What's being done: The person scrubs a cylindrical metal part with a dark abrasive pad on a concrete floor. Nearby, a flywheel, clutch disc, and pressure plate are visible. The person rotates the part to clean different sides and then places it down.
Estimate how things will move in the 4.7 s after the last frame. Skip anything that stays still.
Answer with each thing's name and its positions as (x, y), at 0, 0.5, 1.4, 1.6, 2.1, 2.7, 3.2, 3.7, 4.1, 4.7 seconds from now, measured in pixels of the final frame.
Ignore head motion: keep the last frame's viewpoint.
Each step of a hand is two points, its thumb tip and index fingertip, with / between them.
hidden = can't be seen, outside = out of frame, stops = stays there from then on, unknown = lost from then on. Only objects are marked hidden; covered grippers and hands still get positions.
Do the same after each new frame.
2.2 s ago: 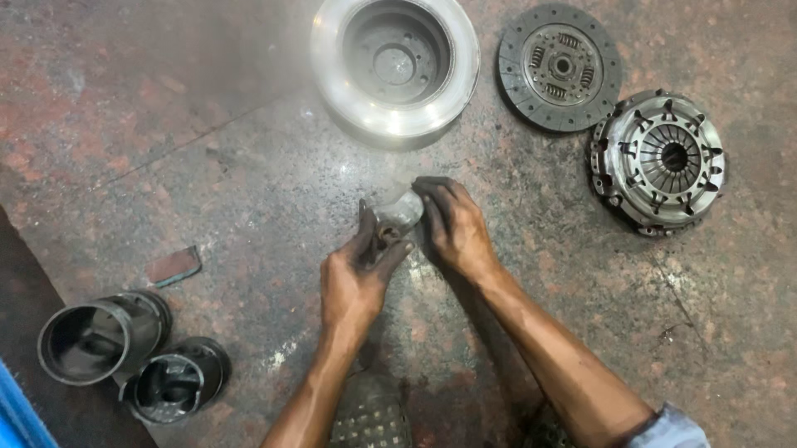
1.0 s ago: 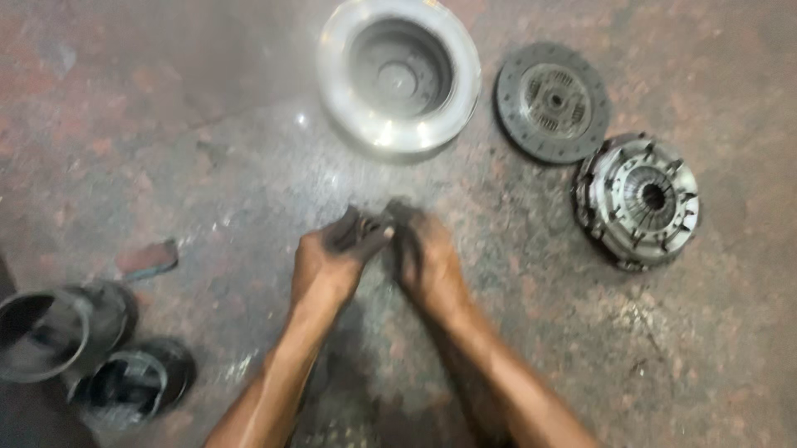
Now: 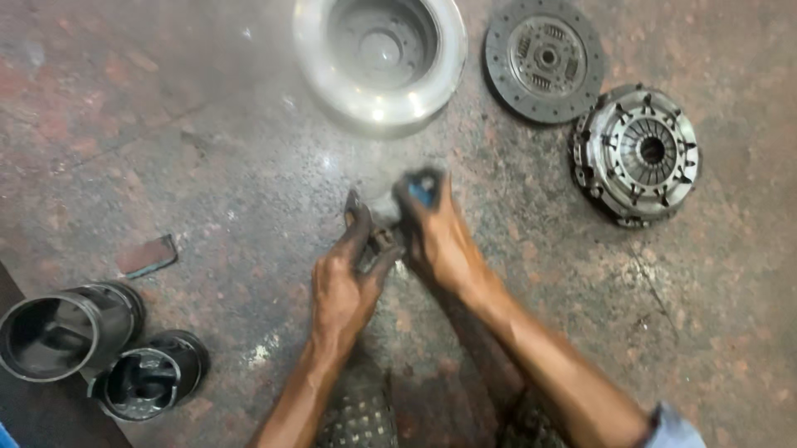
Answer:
dark abrasive pad: (421, 192) (420, 199) (407, 200) (406, 206) (412, 195) (401, 198) (398, 202) (399, 189) (406, 183) (405, 185)
left hand: (397, 253)/(369, 207) (397, 262)/(376, 219) (389, 250)/(371, 198) (399, 254)/(379, 200) (396, 263)/(366, 198) (395, 270)/(374, 213) (395, 266)/(378, 208) (392, 268)/(379, 212) stops
right hand: (412, 220)/(396, 184) (426, 221)/(405, 196) (404, 214)/(402, 194) (409, 215)/(405, 196) (411, 205)/(406, 184) (410, 207)/(404, 194) (398, 209)/(390, 195) (405, 201)/(400, 191) stops

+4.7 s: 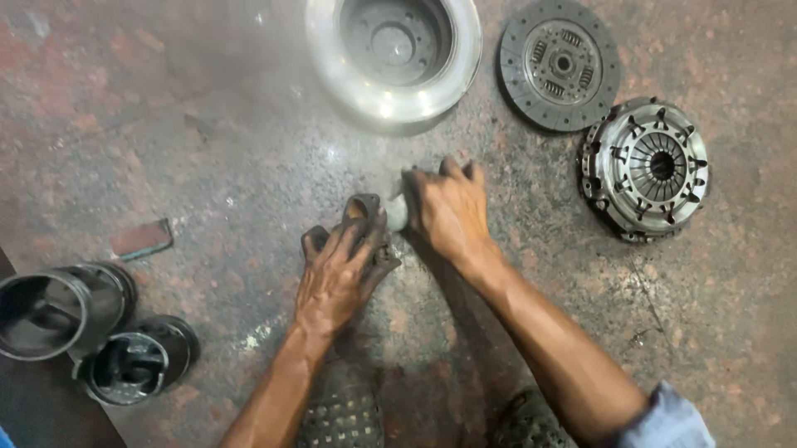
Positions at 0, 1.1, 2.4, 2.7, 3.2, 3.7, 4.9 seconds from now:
left hand: (389, 268)/(382, 212) (392, 268)/(382, 209) (395, 266)/(380, 209) (390, 260)/(382, 212) (406, 261)/(384, 200) (398, 254)/(373, 196) (397, 260)/(380, 198)
right hand: (411, 194)/(403, 187) (422, 194)/(419, 181) (412, 195)/(410, 179) (407, 199)/(403, 189) (409, 191)/(411, 191) (410, 198)/(412, 181) (400, 196)/(399, 183)

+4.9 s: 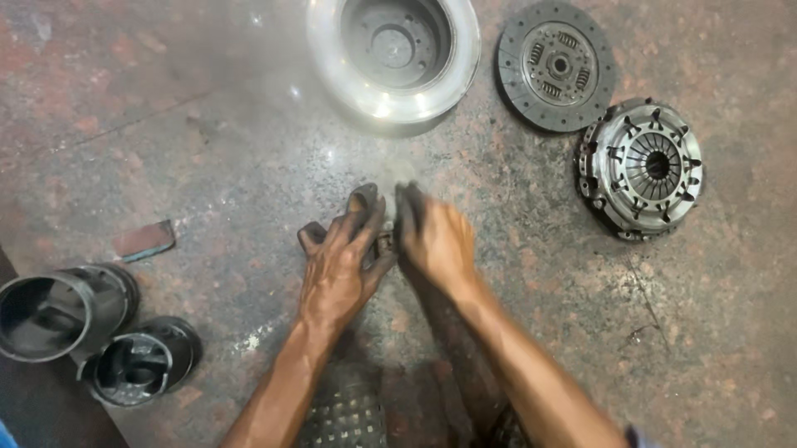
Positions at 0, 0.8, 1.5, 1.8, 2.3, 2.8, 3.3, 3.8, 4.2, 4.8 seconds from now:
grey metal elbow pipe housing: (384, 220) (388, 219) (391, 208) (386, 212) (387, 211) (388, 207) (388, 203) (389, 206) (390, 197) (393, 198)
dark abrasive pad: (402, 195) (407, 195) (409, 202) (406, 196) (409, 188) (418, 171) (413, 176) (411, 188) (415, 168) (422, 163)
left hand: (397, 259)/(381, 198) (398, 263)/(384, 202) (413, 248)/(385, 177) (402, 253)/(380, 189) (405, 254)/(383, 191) (404, 249)/(375, 194) (399, 246)/(374, 189) (409, 246)/(381, 182) (402, 240)/(376, 183) (405, 228)/(370, 179)
right hand: (402, 196)/(400, 182) (416, 204)/(412, 199) (413, 217)/(407, 198) (408, 208)/(402, 189) (413, 202)/(408, 183) (417, 177)/(415, 165) (417, 186)/(412, 169) (413, 199)/(409, 185) (416, 177)/(415, 170) (424, 170)/(421, 161)

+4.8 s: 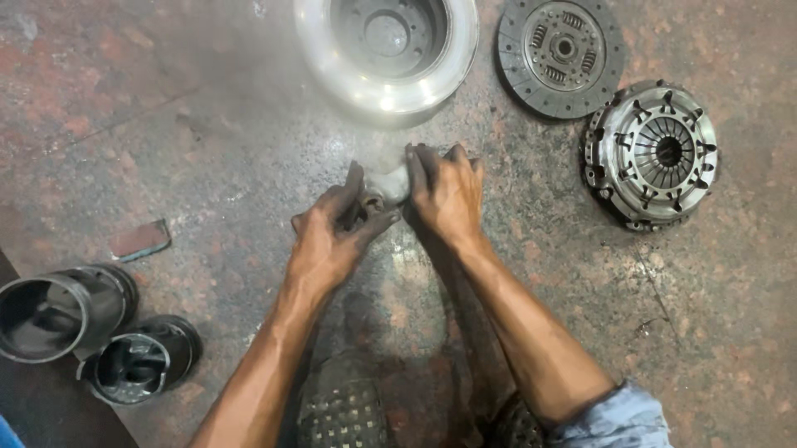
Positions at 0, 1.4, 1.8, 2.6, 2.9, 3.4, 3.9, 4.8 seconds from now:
dark abrasive pad: (413, 156) (406, 171) (427, 167) (400, 175) (399, 179) (413, 155) (419, 166) (390, 187)
left hand: (394, 223)/(360, 173) (393, 249)/(367, 187) (366, 175)/(350, 180) (380, 183)/(347, 183) (380, 187)/(353, 182) (374, 173)/(378, 191) (375, 189)/(341, 185) (376, 190)/(345, 193)
right hand: (415, 162)/(412, 154) (407, 180)/(412, 175) (432, 171)/(426, 155) (397, 173)/(392, 158) (399, 185)/(396, 176) (409, 151)/(411, 153) (419, 166)/(414, 168) (384, 194)/(381, 171)

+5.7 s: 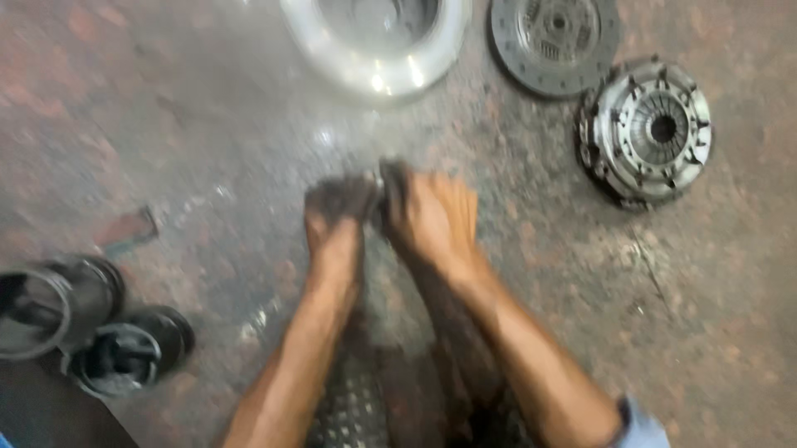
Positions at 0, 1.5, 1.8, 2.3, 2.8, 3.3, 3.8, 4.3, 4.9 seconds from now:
grey metal elbow pipe housing: (376, 189) (378, 199) (377, 193) (377, 201) (374, 183) (357, 166) (361, 178) (360, 184) (363, 172)
dark abrasive pad: (391, 172) (402, 185) (383, 195) (395, 158) (410, 145) (393, 133) (397, 140) (396, 150) (450, 178)
left hand: (365, 185)/(350, 181) (371, 187)/(350, 186) (364, 183)/(345, 185) (369, 177)/(366, 197) (392, 222)/(346, 168) (366, 202)/(340, 163) (381, 206)/(335, 176) (382, 210)/(326, 168) (382, 195)/(330, 158)
right hand: (393, 187)/(394, 172) (399, 197)/(397, 182) (385, 217)/(380, 192) (394, 164)/(399, 162) (410, 153)/(406, 137) (392, 140)/(393, 129) (394, 148)/(393, 141) (394, 153)/(398, 150) (454, 182)/(455, 167)

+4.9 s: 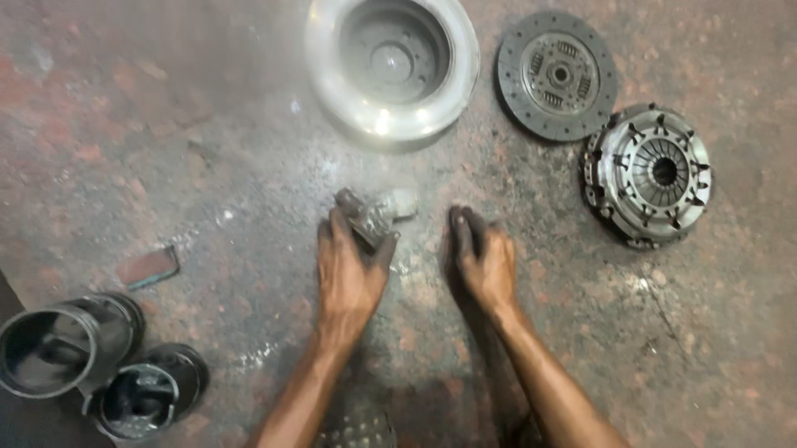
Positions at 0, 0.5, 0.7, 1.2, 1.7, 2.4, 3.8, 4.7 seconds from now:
grey metal elbow pipe housing: (376, 214) (305, 146) (316, 123) (244, 107) stops
dark abrasive pad: (458, 218) (453, 217) (460, 217) (456, 215) (454, 225) (442, 237) (429, 247) (427, 262)
small dark engine piston: (149, 392) (149, 392) (149, 392) (149, 392) (149, 392) (362, 252) (408, 235) (409, 233)
left hand: (394, 234)/(346, 201) (288, 195)/(312, 155) (300, 169)/(300, 126) (202, 269)/(148, 268) (150, 330)/(4, 339) (356, 237)/(324, 219) (412, 264)/(380, 204) (399, 254)/(377, 210)
right hand: (462, 222)/(463, 207) (456, 226)/(455, 211) (461, 229)/(460, 213) (460, 228)/(461, 212) (458, 239)/(456, 220) (448, 231)/(441, 219) (432, 242)/(426, 235) (425, 270)/(416, 249)

